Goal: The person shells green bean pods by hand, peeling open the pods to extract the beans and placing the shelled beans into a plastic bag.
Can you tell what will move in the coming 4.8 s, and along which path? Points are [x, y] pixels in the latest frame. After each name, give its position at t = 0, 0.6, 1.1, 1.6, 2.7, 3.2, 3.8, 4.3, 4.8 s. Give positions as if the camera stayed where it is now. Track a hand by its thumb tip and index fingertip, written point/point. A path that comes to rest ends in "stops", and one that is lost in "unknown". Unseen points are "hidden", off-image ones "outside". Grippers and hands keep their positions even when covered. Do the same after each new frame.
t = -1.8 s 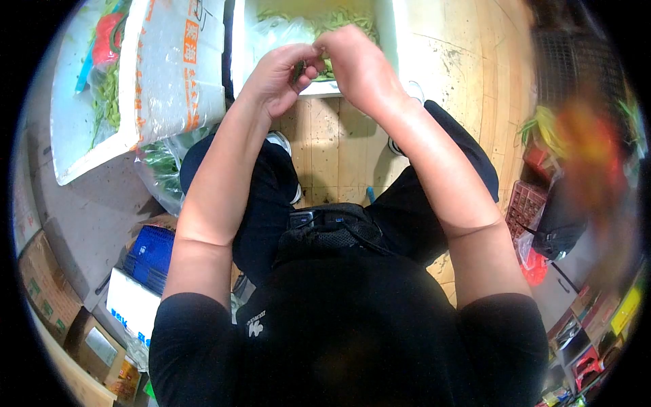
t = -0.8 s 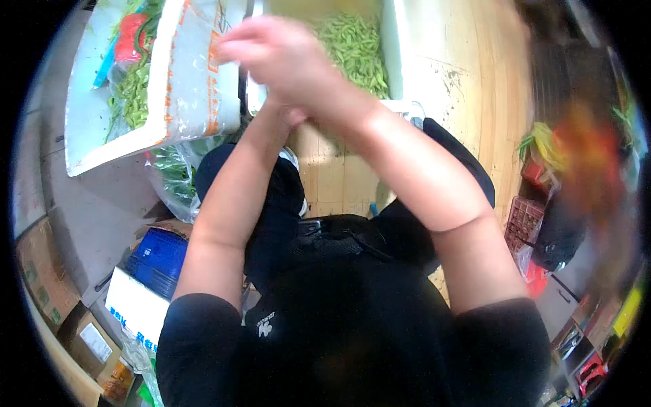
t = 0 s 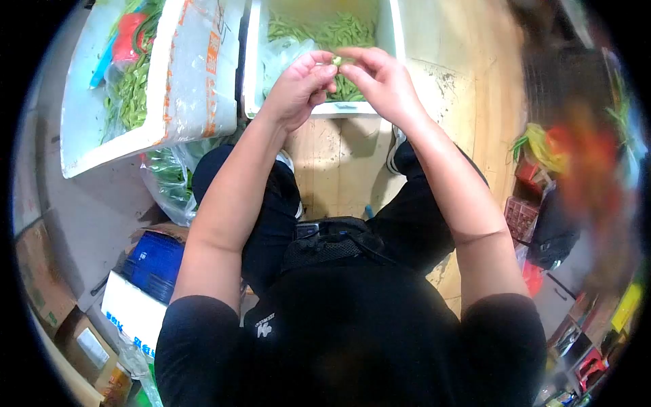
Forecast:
green bean pod: [336, 62] [338, 68] [341, 73] [340, 70] [338, 70] [331, 65] [324, 69] [315, 78] [285, 72]
left hand: [332, 68]/[335, 60] [331, 66]/[338, 69] [333, 68]/[337, 71] [334, 69]/[336, 71] [331, 72]/[330, 66] [332, 70]/[332, 62] [329, 74]/[318, 55] [322, 87]/[307, 70] [299, 79]/[284, 60]
right hand: [345, 68]/[342, 55] [347, 74]/[343, 71] [346, 65]/[338, 66] [347, 64]/[342, 63] [342, 71]/[336, 64] [345, 70]/[338, 61] [340, 76]/[336, 69] [334, 85]/[327, 71] [354, 62]/[350, 53]

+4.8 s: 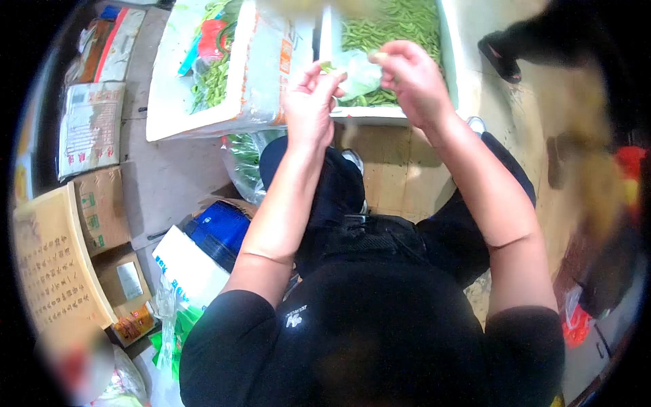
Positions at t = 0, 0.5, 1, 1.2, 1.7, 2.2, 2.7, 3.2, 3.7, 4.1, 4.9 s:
green bean pod: hidden hidden [360, 76] [372, 68] [377, 72] [382, 80] [380, 75] [354, 69] [377, 71] [375, 76] [377, 81]
left hand: [336, 72]/[328, 59] [201, 67]/[201, 64] [313, 46]/[354, 39] [336, 44]/[367, 37] [378, 82]/[368, 58] [383, 84]/[374, 65] [370, 76]/[369, 69] [343, 68]/[347, 61] [373, 77]/[375, 67] [380, 87]/[381, 76] [379, 90]/[378, 83]
right hand: [380, 57]/[379, 52] [393, 57]/[382, 51] [380, 72]/[377, 67] [380, 75]/[380, 67] [379, 66]/[379, 72] [386, 67]/[385, 72] [393, 66]/[391, 77] [387, 79]/[398, 80] [388, 67]/[383, 60] [381, 80]/[378, 72] [386, 77]/[375, 76]

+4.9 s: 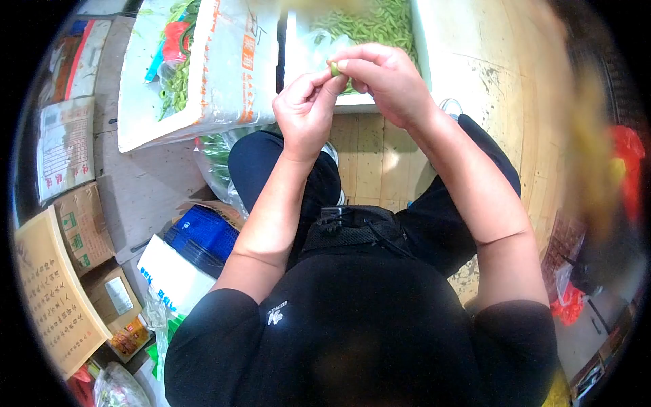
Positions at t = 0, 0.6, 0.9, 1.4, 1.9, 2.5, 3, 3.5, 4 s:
green bean pod: [335, 69] [339, 66] [343, 72] [335, 75] [335, 75] [331, 84] [331, 89] [324, 78] [329, 84]
left hand: [339, 79]/[337, 72] [342, 77]/[343, 69] [331, 72]/[339, 68] [321, 72]/[329, 76] [329, 82]/[333, 73] [318, 82]/[326, 82] [316, 86]/[325, 87] [319, 81]/[322, 80] [326, 93]/[329, 91]
right hand: [343, 65]/[332, 65] [348, 62]/[338, 63] [352, 61]/[339, 53] [341, 78]/[333, 62] [340, 76]/[340, 69] [333, 86]/[328, 78] [340, 83]/[326, 84] [335, 79]/[329, 66] [334, 88]/[325, 76]

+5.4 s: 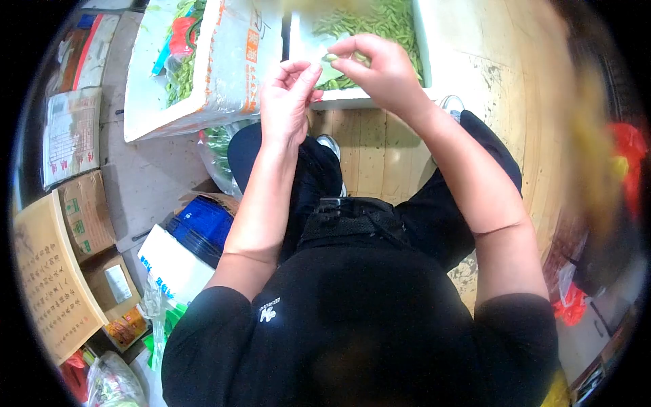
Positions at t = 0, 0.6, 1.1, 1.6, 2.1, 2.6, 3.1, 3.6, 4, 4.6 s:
green bean pod: [329, 58] [331, 68] [321, 60] [318, 62] [328, 56] [333, 59] [305, 65] [308, 64] [309, 60] hidden
left hand: [311, 67]/[312, 63] [332, 76]/[329, 69] [322, 71]/[326, 64] [321, 74]/[326, 69] [314, 69]/[322, 62] [317, 74]/[329, 69] [314, 68]/[323, 65] [316, 68]/[322, 66] [320, 63]/[325, 59] [338, 59]/[343, 58]
right hand: [337, 64]/[335, 53] [334, 66]/[336, 61] [334, 66]/[335, 60] [331, 66]/[332, 63] [339, 58]/[339, 55] [346, 53]/[339, 56] [330, 77]/[328, 67] [330, 75]/[331, 72] [337, 72]/[342, 68] [336, 50]/[331, 52]

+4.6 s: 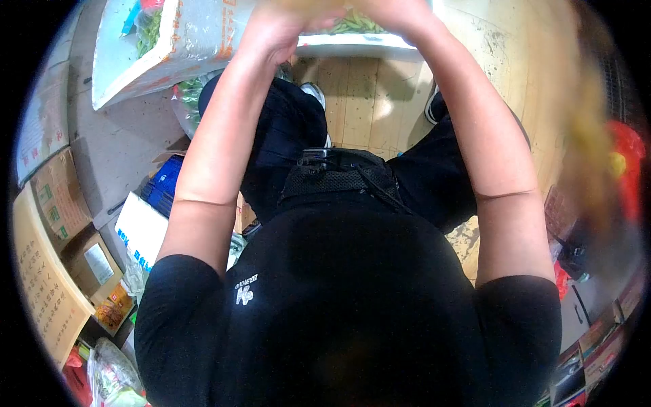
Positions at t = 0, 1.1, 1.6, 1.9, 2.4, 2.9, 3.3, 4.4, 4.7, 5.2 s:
handful of shelled green beans: hidden hidden hidden hidden outside hidden hidden [406, 38] [409, 22] [417, 26]
left hand: outside [115, 20]/[117, 17] unknown

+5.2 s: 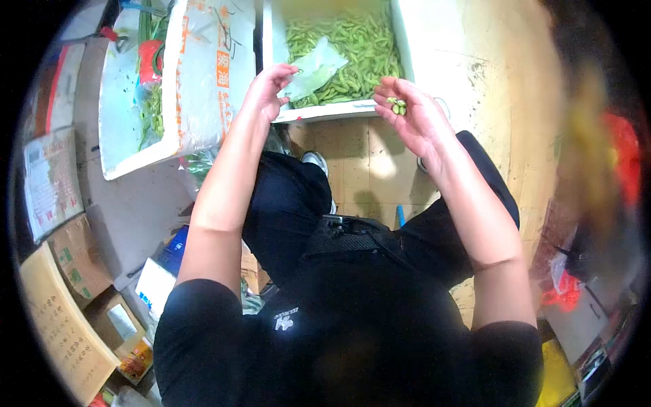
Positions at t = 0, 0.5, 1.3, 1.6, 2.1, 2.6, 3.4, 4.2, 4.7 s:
clear plastic bag: [314, 69] [300, 60] [307, 65] [310, 70] stops
handful of shelled green beans: [398, 106] [306, 69] hidden hidden hidden hidden hidden hidden hidden
green bean pod: hidden hidden hidden hidden hidden [378, 57] [345, 71] [340, 82] [330, 68]
left hand: [288, 71]/[289, 67] [261, 56]/[270, 55] [260, 60]/[270, 63] [269, 63]/[277, 67] [268, 63]/[257, 70] [303, 58]/[308, 52] [333, 74]/[342, 71] [337, 71]/[349, 87] [324, 55]/[341, 63]
right hand: [400, 83]/[385, 83] [302, 48]/[299, 61] [337, 46]/[342, 47] [362, 89]/[363, 85] [360, 101]/[359, 101] [372, 61]/[375, 56] [344, 77]/[345, 67] [348, 78]/[350, 79] [354, 52]/[347, 61]

